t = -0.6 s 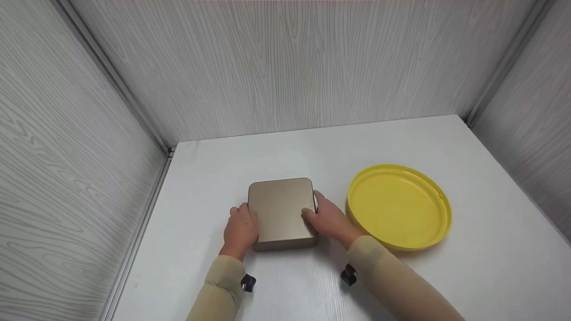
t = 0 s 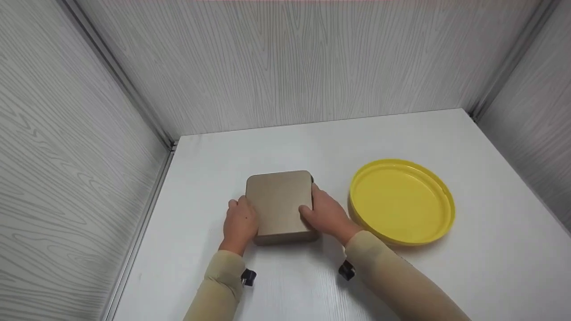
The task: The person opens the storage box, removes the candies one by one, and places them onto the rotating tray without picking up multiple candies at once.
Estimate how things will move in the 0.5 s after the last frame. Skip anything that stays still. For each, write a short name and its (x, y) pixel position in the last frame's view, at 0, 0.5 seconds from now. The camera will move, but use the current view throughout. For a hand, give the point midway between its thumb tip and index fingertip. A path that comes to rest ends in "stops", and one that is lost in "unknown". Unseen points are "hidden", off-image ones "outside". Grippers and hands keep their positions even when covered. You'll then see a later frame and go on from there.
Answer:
square gold tin lid: (279, 203) (252, 203)
left hand: (244, 196) (215, 198)
right hand: (302, 191) (273, 190)

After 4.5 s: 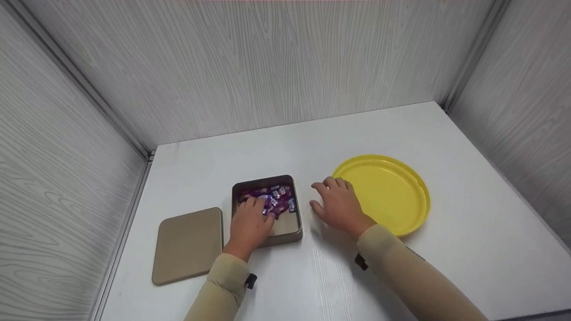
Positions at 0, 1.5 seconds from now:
left hand: (266, 202) (277, 205)
right hand: (309, 189) (321, 196)

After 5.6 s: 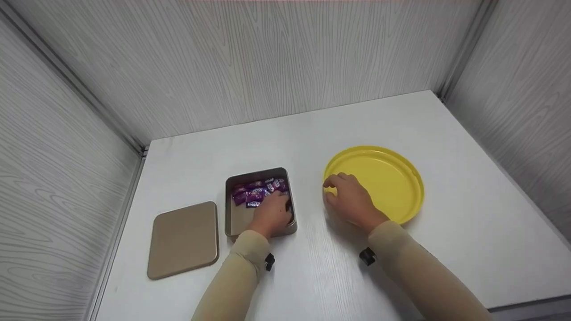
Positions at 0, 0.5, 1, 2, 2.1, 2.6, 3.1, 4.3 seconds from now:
purple wrapped candy: hidden hidden (277, 200) (305, 203) (308, 202) (316, 197) (355, 182) hidden
left hand: (285, 200) (278, 203) (275, 197) (302, 194) (305, 194) (317, 192) (309, 191) (275, 192)
right hand: (323, 186) (320, 187) (313, 191) (303, 202) (305, 203) (317, 196) (349, 183) (331, 185)

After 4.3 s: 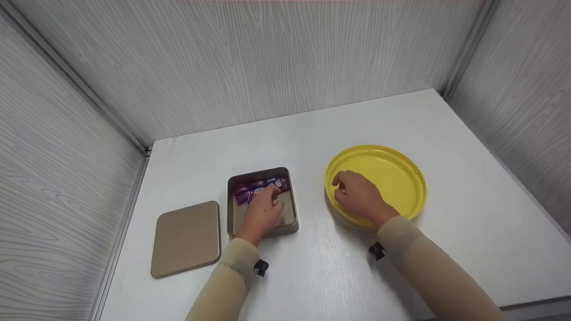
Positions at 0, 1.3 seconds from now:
left hand: (277, 192) (262, 196)
right hand: (333, 184) (323, 190)

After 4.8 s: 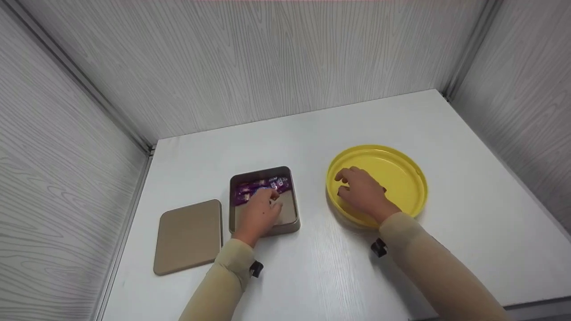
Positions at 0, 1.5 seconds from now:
left hand: (276, 195) (255, 200)
right hand: (336, 181) (316, 190)

